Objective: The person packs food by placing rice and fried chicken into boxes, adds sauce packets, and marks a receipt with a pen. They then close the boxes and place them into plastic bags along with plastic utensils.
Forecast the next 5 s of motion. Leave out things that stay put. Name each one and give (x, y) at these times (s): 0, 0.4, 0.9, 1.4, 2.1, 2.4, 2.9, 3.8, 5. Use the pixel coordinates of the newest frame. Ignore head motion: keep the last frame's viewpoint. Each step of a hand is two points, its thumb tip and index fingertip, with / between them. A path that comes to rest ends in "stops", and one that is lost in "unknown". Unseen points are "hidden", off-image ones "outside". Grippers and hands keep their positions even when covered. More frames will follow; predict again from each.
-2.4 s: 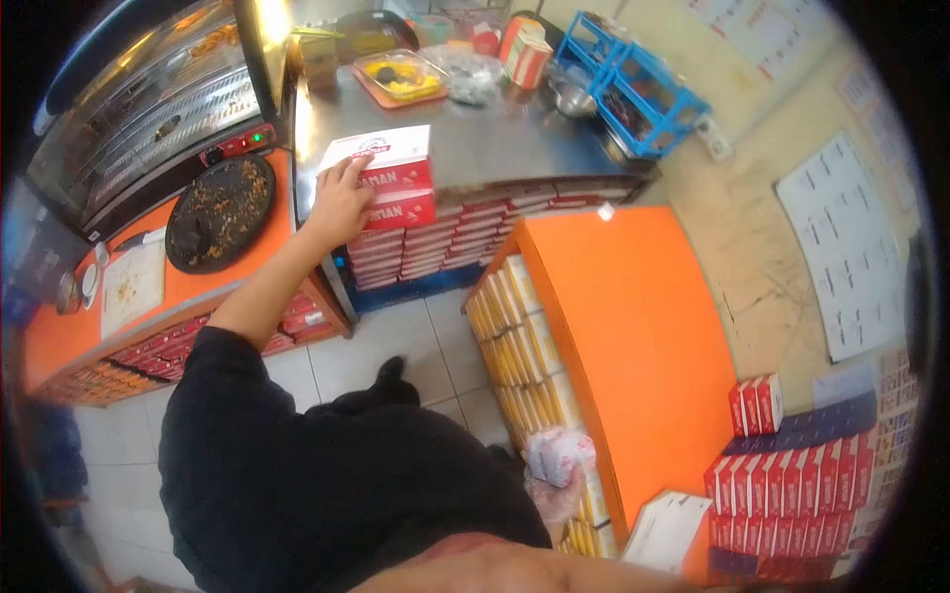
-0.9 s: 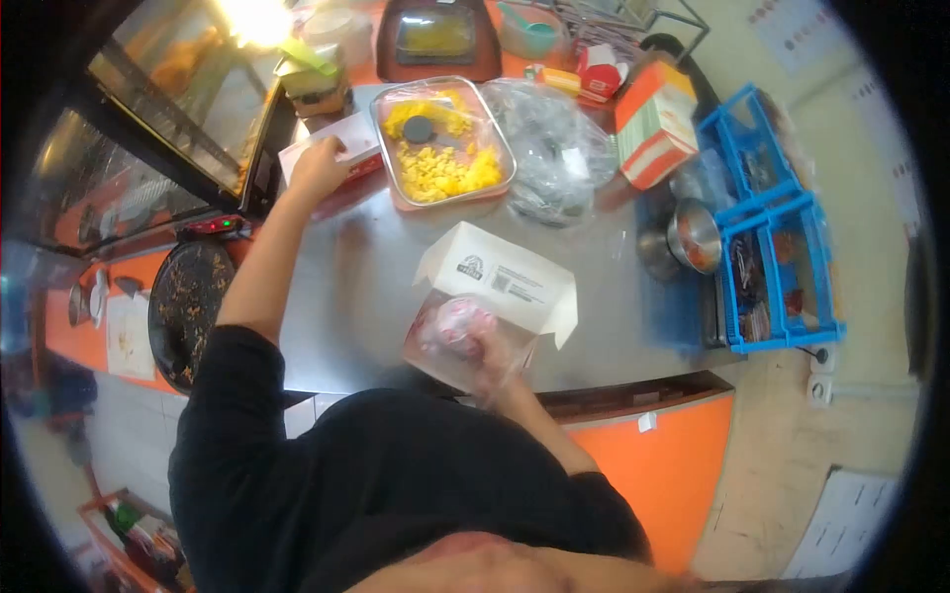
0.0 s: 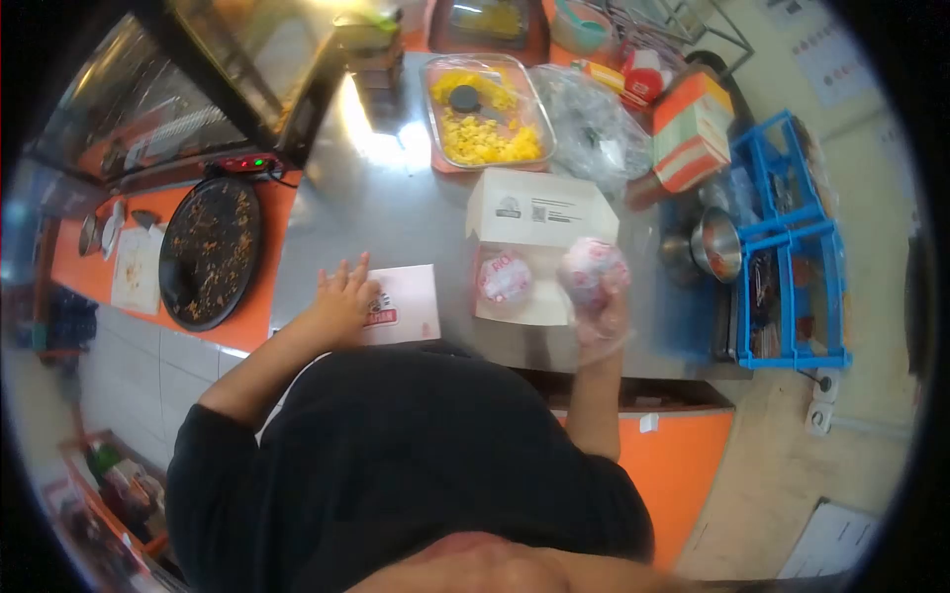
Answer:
red and white takeaway box: (392, 304) (384, 306) (358, 285) (316, 249) stops
paper-wrapped rice ball: (594, 271) (589, 292) (488, 317) (356, 262) hidden hidden hidden hidden hidden
sliding glass warmer door: (130, 125) (130, 125) (130, 125) (130, 125) (130, 125) (111, 136) (108, 126) stops
left hand: (366, 333)/(370, 278) (386, 332)/(399, 278) (325, 235)/(339, 216) (173, 370)/(172, 356) (105, 368)/(104, 357) (87, 340)/(88, 331) (86, 297)/(89, 289) (87, 278)/(90, 269) (105, 278)/(104, 274)
right hand: (592, 279)/(608, 254) (604, 303)/(597, 264) (489, 351)/(476, 290) (339, 257)/(363, 245) (85, 233)/(91, 229) (63, 187)/(65, 182) (57, 172)/(61, 160) (88, 98)/(95, 82) (100, 87)/(108, 74)

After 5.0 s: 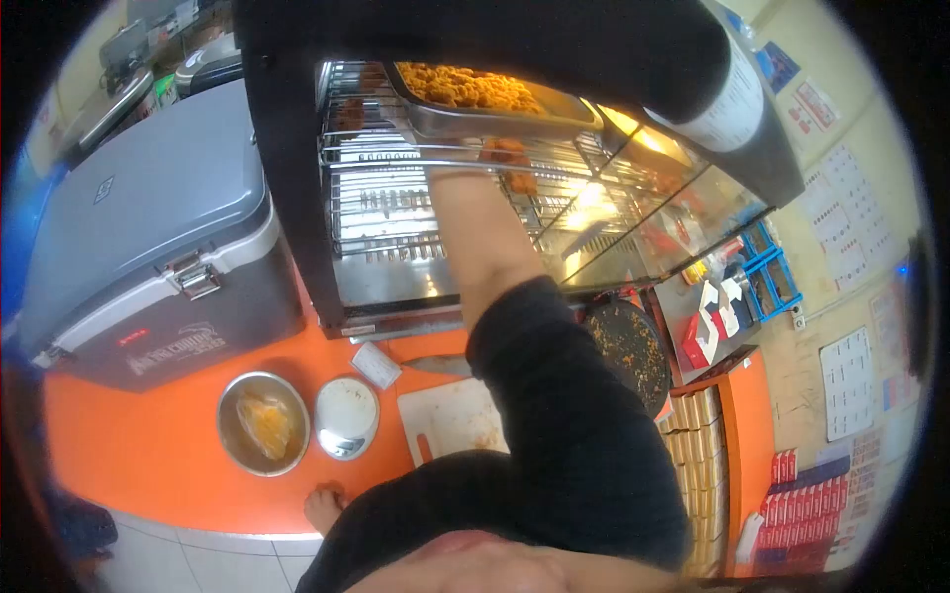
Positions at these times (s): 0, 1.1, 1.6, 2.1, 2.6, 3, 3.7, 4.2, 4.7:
red and white takeaway box: (701, 329) (701, 329) (701, 329) (701, 329) (701, 329) (701, 329) (703, 323) (693, 309) (674, 309)
fried chicken piece: hidden hidden (525, 328) (605, 397) (680, 420) (732, 340) (722, 304) stops
fried chicken piece: hidden hidden (542, 341) (611, 407) (679, 430) (732, 347) (732, 315) (731, 311) (729, 307)
sliding glass warmer door: (609, 222) (609, 222) (609, 222) (481, 198) (481, 197) (481, 197) hidden hidden hidden
short printed order slip: (723, 101) (723, 101) (723, 101) (723, 101) (744, 128) (675, 415) (699, 368) (688, 321) hidden
left hand: (340, 491)/(331, 485) (344, 497)/(341, 495) (523, 363)/(534, 352) (551, 228)/(578, 202) (758, 158)/(753, 83) (683, 411)/(682, 408) (707, 347)/(696, 357) (697, 330)/(690, 331) (682, 338)/(671, 345)
right hand: (397, 92)/(411, 78) (440, 111)/(450, 96) (568, 388)/(564, 358) (631, 432)/(635, 414) (706, 446)/(705, 436) (750, 363)/(750, 354) (746, 318)/(746, 316) (745, 311)/(743, 307) (800, 275)/(801, 272)

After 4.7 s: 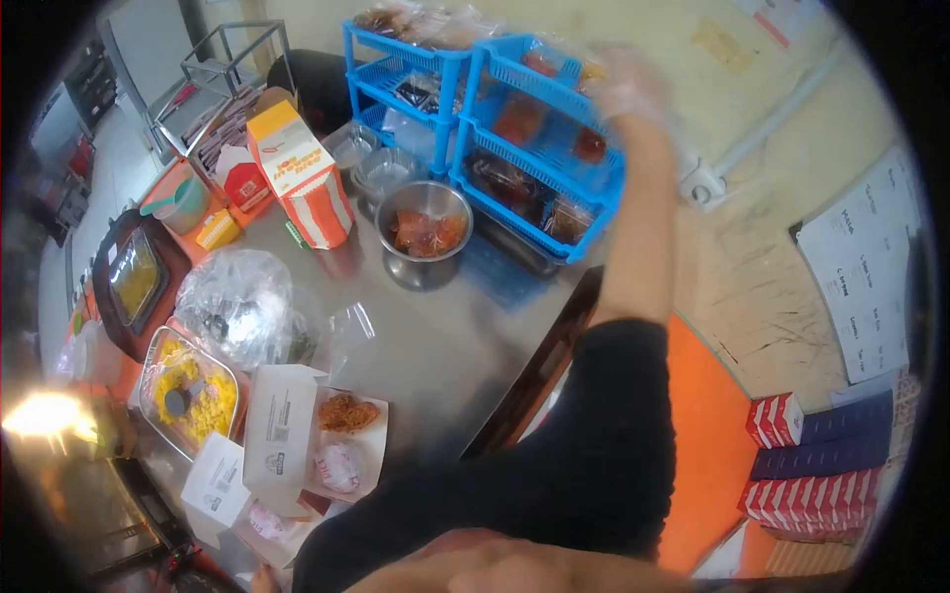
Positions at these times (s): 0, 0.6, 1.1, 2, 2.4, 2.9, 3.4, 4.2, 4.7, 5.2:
red and white takeaway box: (245, 507) (249, 504) (250, 506) (252, 473) (239, 482) (239, 482) (239, 482) (239, 482) hidden hidden
short printed order slip: hidden hidden (258, 582) (272, 548) (278, 560) (300, 558) (277, 528) (277, 528) hidden hidden
clear packet of orange sauce: hidden hidden (604, 24) (420, 211) (330, 512) (315, 514) (315, 514) hidden hidden hidden
clear packet of orange sauce: hidden hidden (613, 21) (400, 227) (277, 532) (252, 522) hidden hidden hidden hidden
left hand: (267, 562)/(267, 568) (270, 566)/(272, 572) (265, 558)/(271, 562) (257, 529)/(266, 538) (278, 579)/(252, 555) (302, 580)/(267, 565) (282, 578)/(231, 580) (259, 574)/(235, 570) outside outside
right hand: (589, 74)/(591, 61) (583, 64)/(592, 68) (611, 19)/(613, 14) (385, 236)/(380, 219) (275, 545)/(262, 526) (266, 530)/(270, 520) (219, 560)/(204, 543) outside outside outside

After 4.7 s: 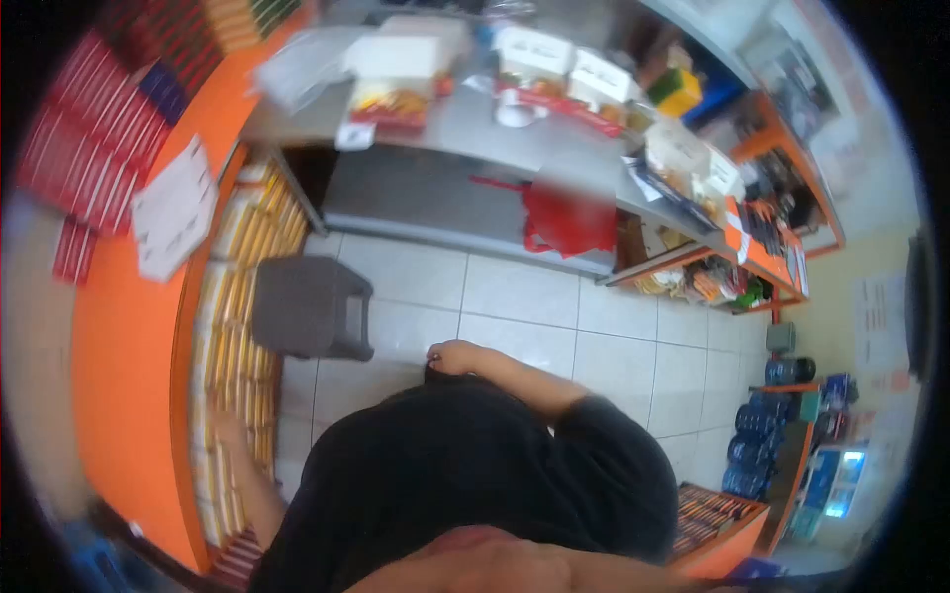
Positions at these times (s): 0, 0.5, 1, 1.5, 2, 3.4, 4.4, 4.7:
long printed receipts: (515, 108) (515, 108) (506, 100) (498, 66) hidden (278, 81) (269, 84) (269, 83)
meal box with rice and chicken thigh: (531, 67) (531, 67) (531, 67) (531, 67) (498, 100) (513, 93) stops
meal box with rice and drumstick: (598, 92) (598, 92) (598, 92) (598, 101) (595, 120) hidden hidden hidden
left hand: (229, 404)/(215, 398) (494, 121)/(499, 117) (513, 111)/(508, 103) (493, 67)/(489, 58) (476, 121)/(471, 125) (328, 66)/(320, 57) (317, 69)/(312, 55) (316, 67)/(311, 55)
right hand: (431, 360)/(431, 354) (548, 116)/(551, 119) (577, 128)/(581, 122) (628, 126)/(625, 125) (624, 148)/(623, 144) outside (366, 57)/(364, 57) (370, 51)/(368, 52)

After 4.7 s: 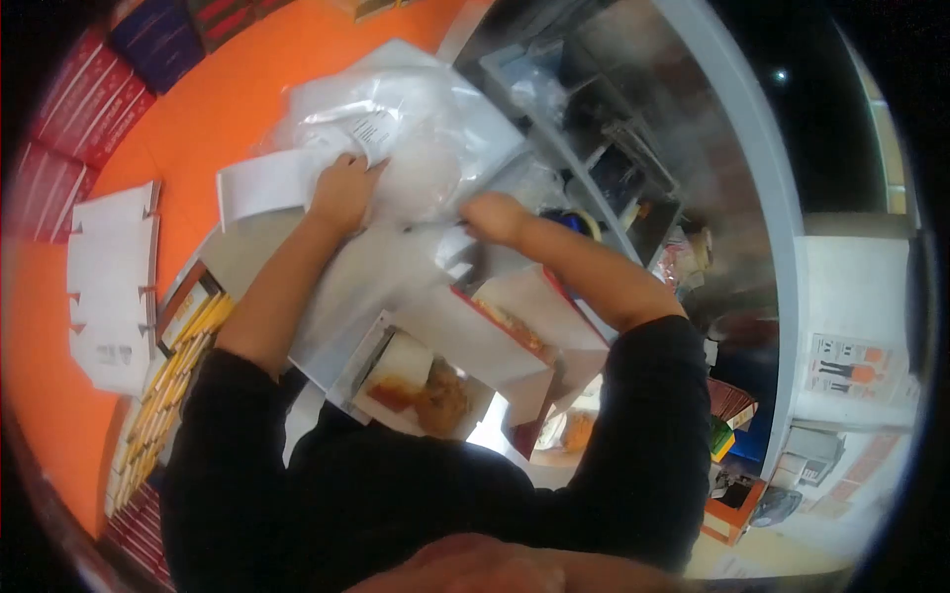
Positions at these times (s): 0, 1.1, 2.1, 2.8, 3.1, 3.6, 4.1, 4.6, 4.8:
long printed receipts: (278, 182) (565, 544) (553, 515) (561, 522) (564, 525) (554, 511) (554, 511) (565, 521) (581, 525)
black pen: hidden (587, 538) (553, 510) (558, 517) (569, 520) (558, 512) (555, 514) (546, 530) (576, 524)
left hand: (371, 197)/(380, 159) (530, 523)/(547, 510) (521, 511)/(544, 486) unknown
right hand: (470, 225)/(469, 218) (588, 520)/(574, 505) (548, 494)/(548, 494) (541, 508)/(543, 509) (557, 508)/(556, 506) (545, 500)/(548, 502) (537, 508)/(542, 508) (547, 516)/(551, 509) (556, 515)/(563, 505)

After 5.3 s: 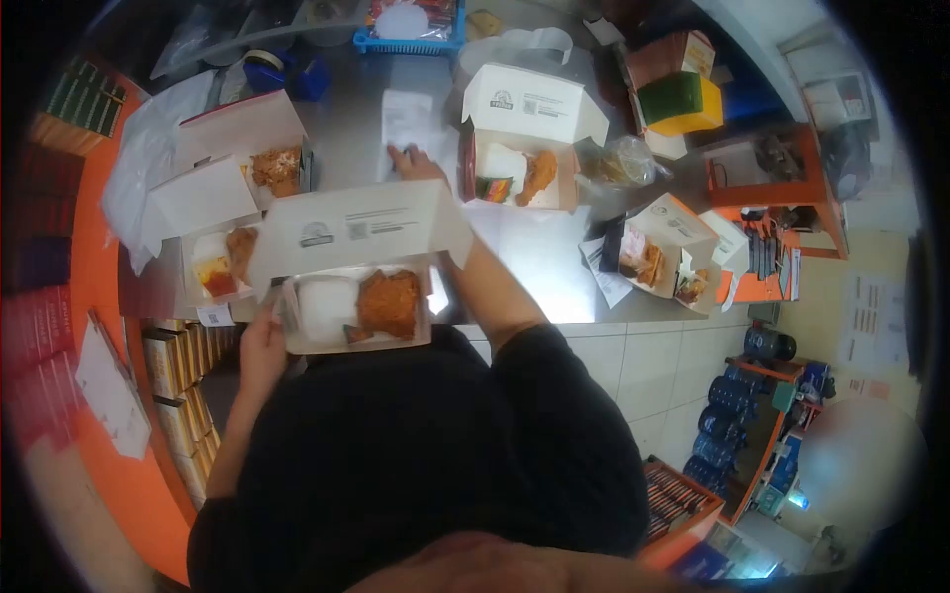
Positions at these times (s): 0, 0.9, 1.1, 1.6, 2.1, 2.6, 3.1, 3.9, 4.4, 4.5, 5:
meal box with rice and chicken thigh: (358, 282) (445, 256) (449, 256) (454, 244) (454, 245) (451, 259) (449, 258) (454, 242) (424, 220) (425, 195) (449, 172)
meal box with rice and drumstick: (524, 145) (524, 145) (524, 145) (524, 145) (524, 145) (524, 145) (524, 145) (524, 145) (539, 153) (557, 175) (519, 284)
green sauce packet: (356, 334) hidden hidden hidden (432, 246) hidden hidden hidden hidden hidden hidden
left hand: (276, 314)/(278, 295) (374, 278)/(376, 251) (365, 251)/(360, 230) (354, 241)/(343, 229) (434, 286)/(435, 256) (363, 259)/(375, 262) (383, 251)/(378, 244) (425, 287)/(442, 249) (404, 266)/(426, 233) (410, 237)/(427, 204) (458, 264)/(458, 239)
right hand: (403, 176)/(396, 147) (505, 238)/(495, 233) (523, 203)/(507, 214) (528, 207)/(510, 205) (513, 222)/(506, 206) (511, 238)/(497, 235) (506, 248)/(503, 234) (482, 275)/(458, 252) (592, 213)/(584, 217) (610, 241)/(599, 243) (597, 264)/(613, 250)

